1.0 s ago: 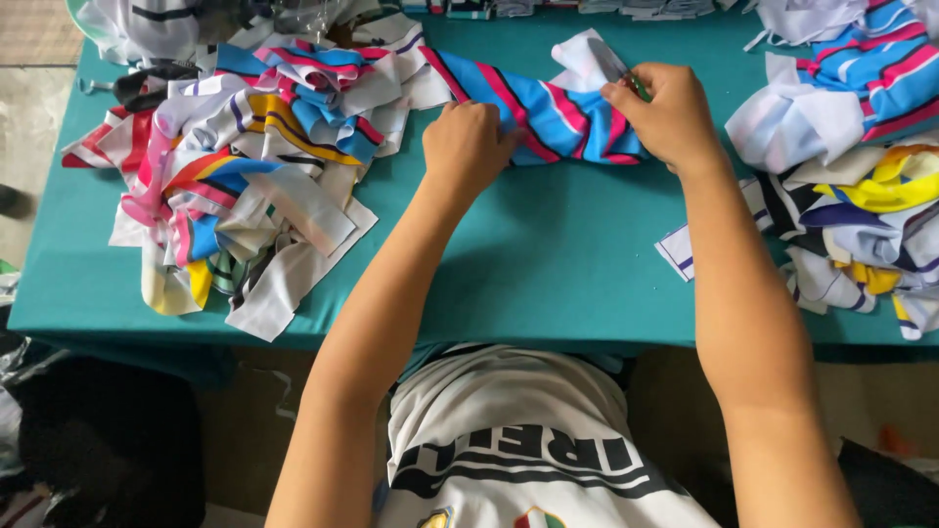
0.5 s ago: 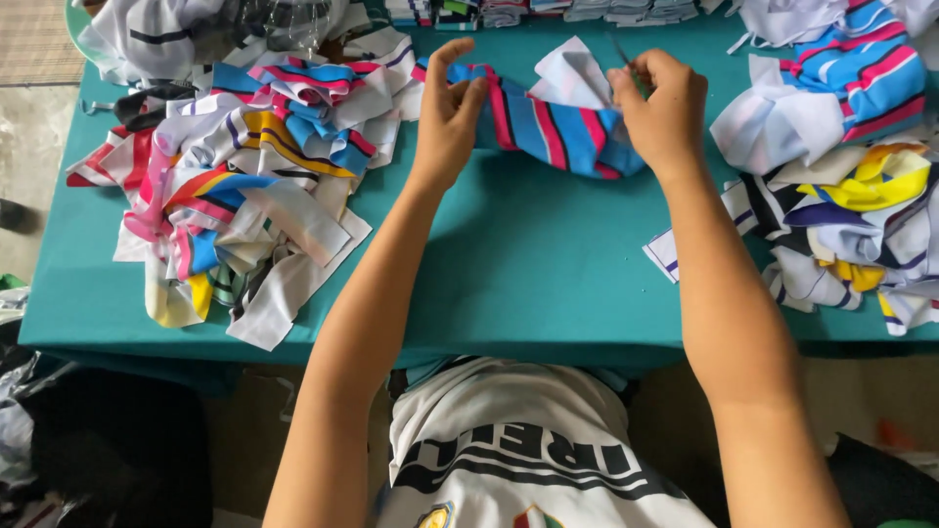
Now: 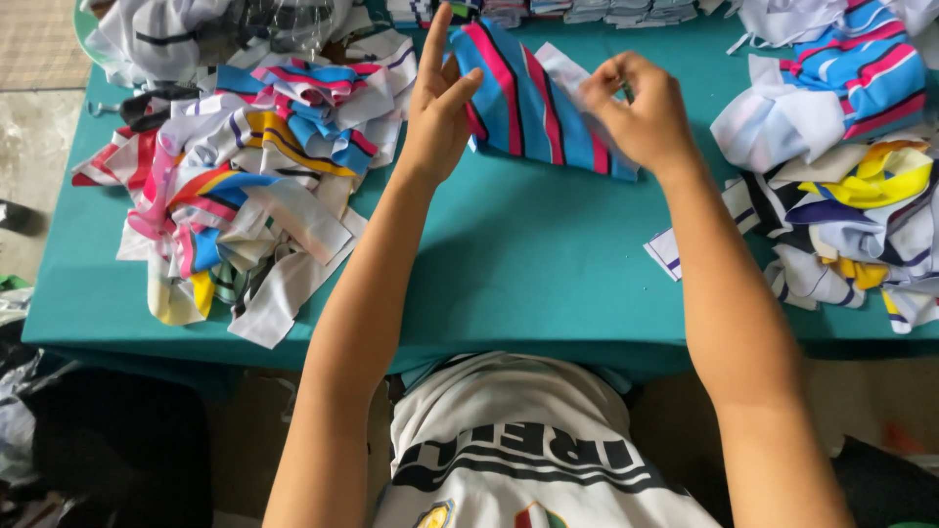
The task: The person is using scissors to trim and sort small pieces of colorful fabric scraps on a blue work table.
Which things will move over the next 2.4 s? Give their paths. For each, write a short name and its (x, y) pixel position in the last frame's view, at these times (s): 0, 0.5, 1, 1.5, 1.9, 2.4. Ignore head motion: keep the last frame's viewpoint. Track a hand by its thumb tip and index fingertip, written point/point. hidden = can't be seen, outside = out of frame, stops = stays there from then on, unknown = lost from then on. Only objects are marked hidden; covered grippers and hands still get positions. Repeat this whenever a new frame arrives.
blue and pink striped fabric piece: (531, 106) (569, 120) (568, 105) (554, 113) (532, 130) (525, 118)
small scissors with green and red handles: (624, 88) (640, 41) (651, 31) (651, 49) (638, 70) hidden
left hand: (477, 76)/(445, 10) (499, 83)/(505, 42) (556, 143)/(519, 135) (447, 54)/(457, 66) (464, 58)/(444, 7) (489, 129)/(473, 130)
right hand: (587, 84)/(597, 94) (607, 60)/(603, 76) (617, 43)/(598, 64) (593, 84)/(601, 49) (582, 70)/(610, 63) (576, 104)/(576, 103)

